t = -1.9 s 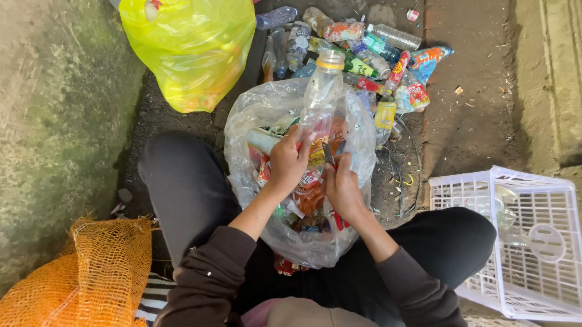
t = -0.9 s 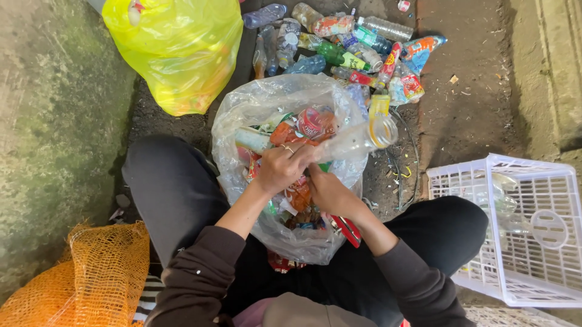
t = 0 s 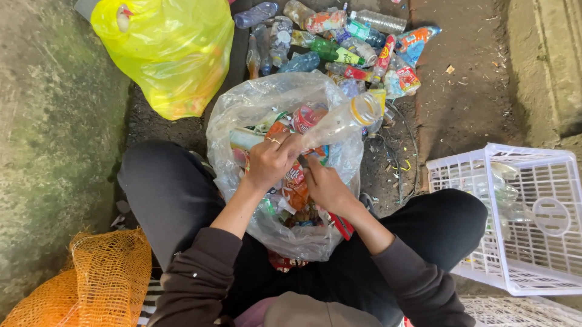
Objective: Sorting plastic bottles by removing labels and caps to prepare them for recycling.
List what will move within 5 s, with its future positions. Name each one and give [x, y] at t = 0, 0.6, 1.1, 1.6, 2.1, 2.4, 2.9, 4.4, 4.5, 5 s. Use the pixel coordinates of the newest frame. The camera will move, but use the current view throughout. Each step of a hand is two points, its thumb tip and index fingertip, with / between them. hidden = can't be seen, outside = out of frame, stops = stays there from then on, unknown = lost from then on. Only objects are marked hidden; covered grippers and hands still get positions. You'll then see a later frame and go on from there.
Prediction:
clear bottle with yellow neck ring: [332, 127] [327, 119] [294, 93] [282, 101] [220, 96] [240, 97] [318, 95] hidden hidden hidden
red-handled cutter: [335, 216] [314, 185] [329, 156] [336, 183] [338, 203] [353, 183] [366, 183] [352, 216] [346, 215] hidden
clear plastic bag of labels: [286, 168] [286, 168] [286, 168] [286, 168] [286, 168] [286, 168] [286, 168] [281, 173] [290, 174] [328, 154]
yellow printed bottle label: hidden hidden [300, 138] [301, 146] [289, 166] [355, 209] stops
left hand: [295, 139]/[295, 138] [298, 141]/[295, 133] [288, 132]/[278, 134] [277, 128]/[277, 144] [237, 108]/[254, 112] [263, 129]/[262, 129] [301, 146]/[305, 154] [245, 148]/[225, 140] [249, 149]/[237, 140] [282, 134]/[279, 117]
right hand: [307, 166]/[307, 170] [303, 175]/[306, 171] [331, 164]/[330, 159] [328, 149]/[326, 162] [321, 167]/[323, 170] [332, 157]/[331, 140] [364, 147]/[358, 147] [324, 187]/[352, 164] [341, 181]/[344, 182] [394, 173]/[393, 176]

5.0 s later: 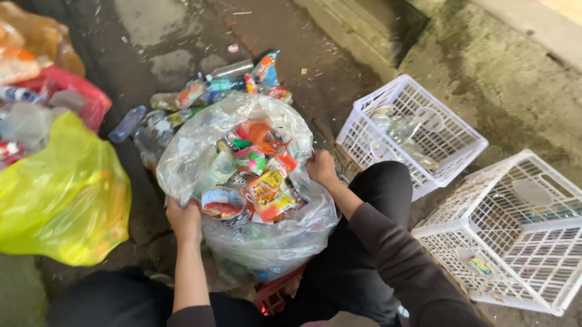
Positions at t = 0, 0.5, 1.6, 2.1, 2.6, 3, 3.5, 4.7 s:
red-handled cutter: hidden hidden [352, 168] [387, 161] [396, 145] [404, 142] [378, 133] [378, 127]
clear plastic bag of labels: [247, 186] [259, 184] [284, 206] [313, 209] [319, 205] stops
clear plastic cup: hidden hidden [184, 238] [184, 238] [184, 240] [183, 238] [177, 227] [177, 227]
left hand: [197, 200]/[187, 188] [211, 189]/[199, 193] [206, 185]/[208, 184] [223, 201]/[227, 206] [169, 237]/[177, 237] [194, 230]/[182, 226] [202, 170]/[200, 164] [292, 222]/[291, 225]
right hand: [309, 162]/[312, 164] [320, 167]/[322, 167] [337, 146]/[334, 149] [365, 145]/[366, 151] [370, 131]/[368, 131] [386, 111]/[389, 114] [364, 116]/[367, 118] [363, 110]/[369, 114]

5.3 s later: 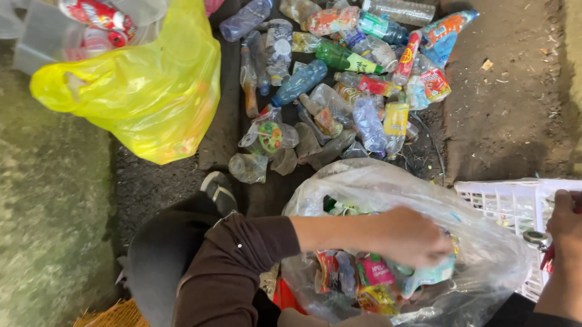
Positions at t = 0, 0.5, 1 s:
blue-tinted plastic bottle: [299, 83] [302, 79] [332, 70]
left hand: [437, 254]/[426, 254] [285, 99]/[275, 97] [317, 99]/[317, 83]

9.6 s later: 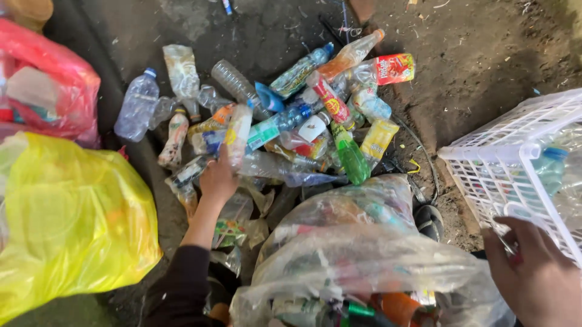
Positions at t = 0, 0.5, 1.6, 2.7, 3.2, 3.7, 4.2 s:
red-handled cutter: [511, 250] [490, 266] [510, 251] outside outside outside outside
pale bottle with yellow and red label: [237, 134] [266, 140] stops
orange-stained bottle with orange neck ring: [348, 55] [350, 58] [313, 54] outside outside outside outside
left hand: [245, 173]/[227, 142] [334, 91]/[333, 71] [306, 92]/[295, 87] outside outside outside outside
right hand: [502, 234]/[517, 220] [440, 234]/[453, 215] [447, 216]/[463, 203] outside outside outside outside

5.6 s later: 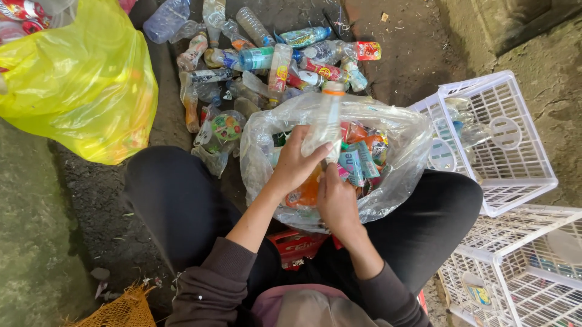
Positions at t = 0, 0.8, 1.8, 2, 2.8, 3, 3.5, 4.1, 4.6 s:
red-handled cutter: [331, 209] [380, 205] [382, 198] [360, 172] [354, 180] [353, 176] [358, 173] [363, 176] [361, 177]
orange-stained bottle with orange neck ring: [320, 141] [323, 149] [313, 144] [320, 142] [328, 151] [325, 152] [328, 142] [321, 145] [307, 148]
clear label with white print: [320, 145] [321, 147] [314, 147] [321, 147] [335, 154] [341, 153] [344, 143] [351, 139] [341, 144]
left hand: [333, 142]/[316, 123] [324, 153]/[311, 141] [308, 143]/[294, 133] [316, 144]/[301, 131] [327, 153]/[312, 135] [324, 149]/[308, 135] [332, 175]/[315, 127] [313, 146]/[317, 133] [279, 132]/[292, 144]
right hand: [321, 177]/[324, 174] [343, 175]/[341, 177] [344, 167]/[348, 168] [328, 168]/[344, 155] [351, 149]/[352, 149] [348, 152]/[350, 151] [358, 146]/[358, 150] [361, 147]/[360, 150] [349, 154]/[350, 159]

